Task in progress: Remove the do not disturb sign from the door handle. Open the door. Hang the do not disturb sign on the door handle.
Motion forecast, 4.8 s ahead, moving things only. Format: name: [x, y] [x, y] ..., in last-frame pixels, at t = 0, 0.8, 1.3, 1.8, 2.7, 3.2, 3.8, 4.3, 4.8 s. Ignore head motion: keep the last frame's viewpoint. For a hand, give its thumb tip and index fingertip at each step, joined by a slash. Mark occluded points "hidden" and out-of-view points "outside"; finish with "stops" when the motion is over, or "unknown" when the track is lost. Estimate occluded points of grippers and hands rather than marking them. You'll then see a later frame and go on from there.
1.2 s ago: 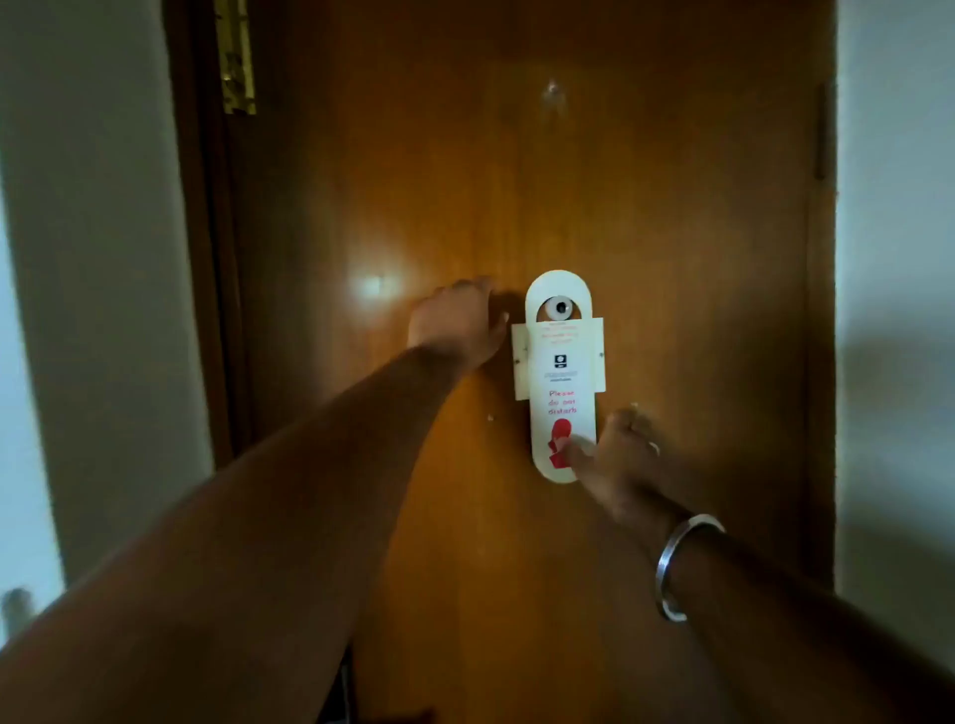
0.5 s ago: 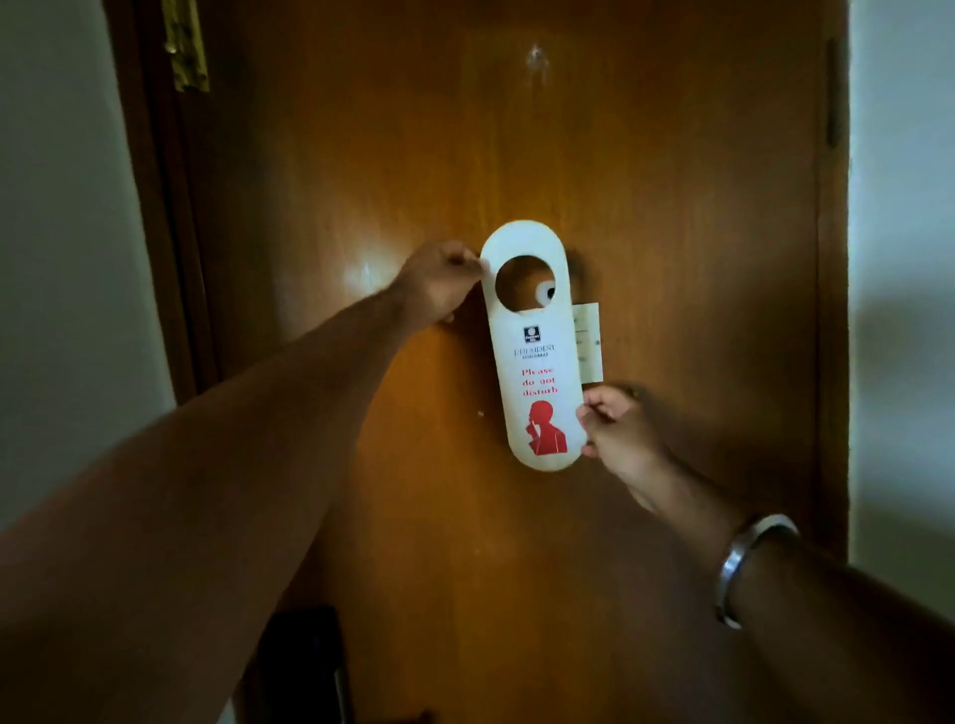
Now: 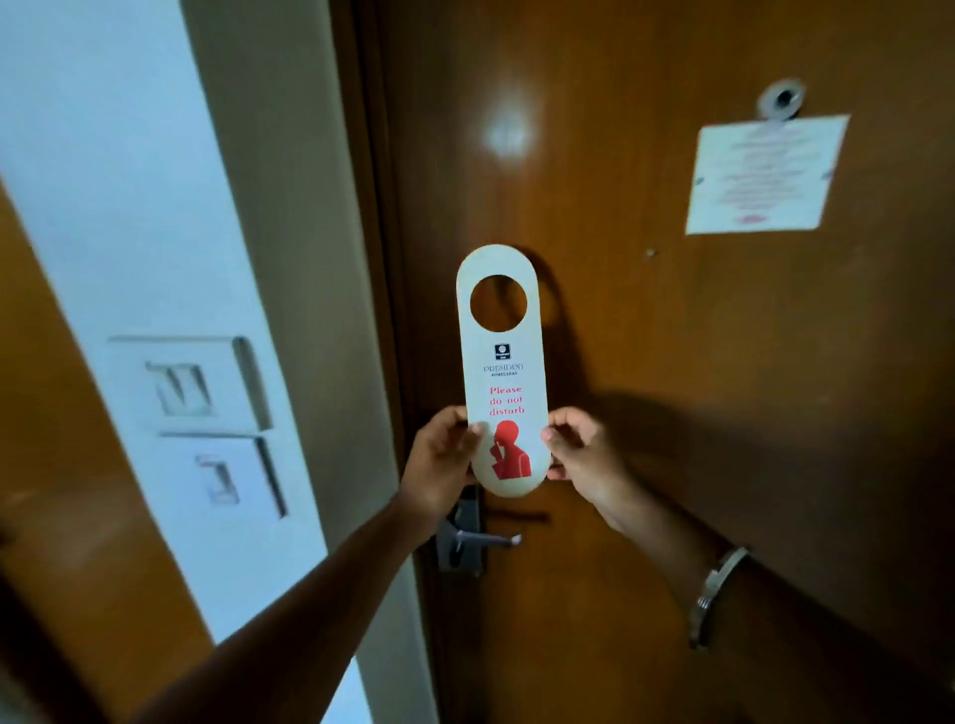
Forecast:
white do not disturb sign: [503, 372] [373, 460] [313, 582] [315, 698] outside outside outside hidden hidden
brown wooden room door: [664, 366] [592, 425] [601, 476] [685, 591] hidden hidden hidden hidden hidden
left hand: [483, 425]/[490, 418] [337, 539]/[343, 520] [254, 664]/[265, 641] outside outside outside outside unknown
right hand: [546, 429]/[540, 427] [447, 553]/[462, 562] [475, 646]/[459, 624] outside unknown

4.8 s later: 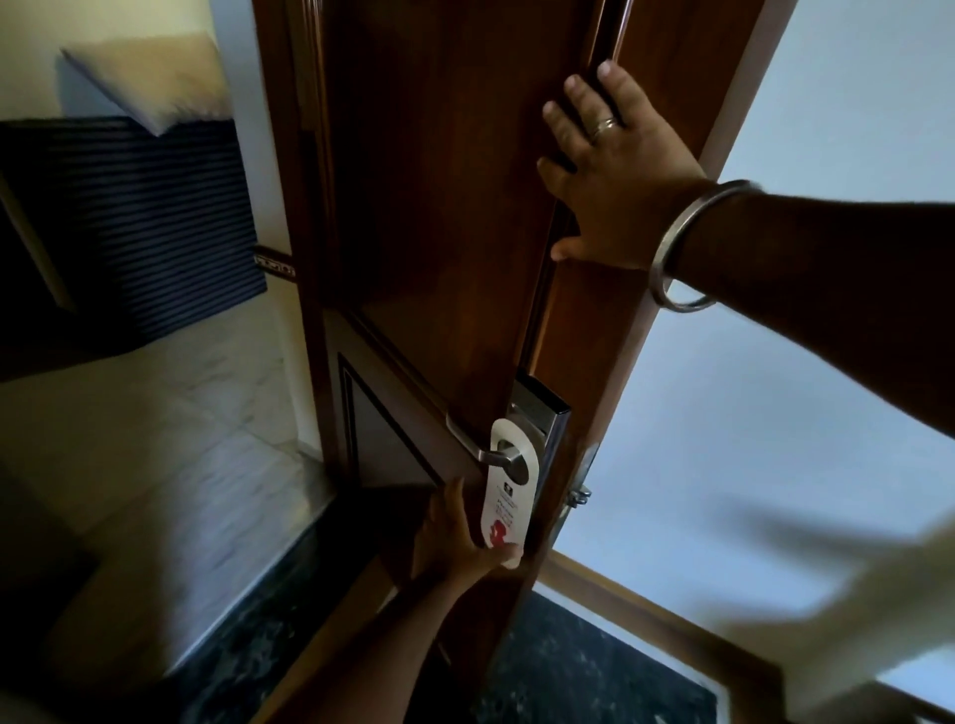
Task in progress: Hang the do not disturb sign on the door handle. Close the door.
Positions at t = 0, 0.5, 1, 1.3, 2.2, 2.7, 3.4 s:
brown wooden room door: [463, 276] [470, 274] [414, 308] [226, 305] [34, 118] outside outside
left hand: [520, 541]/[461, 476] [530, 453]/[493, 462] [411, 503]/[385, 501] [172, 542]/[167, 490] outside outside outside
right hand: [550, 254]/[526, 152] [554, 258]/[533, 162] [423, 274]/[403, 197] [146, 366]/[67, 262] outside outside outside

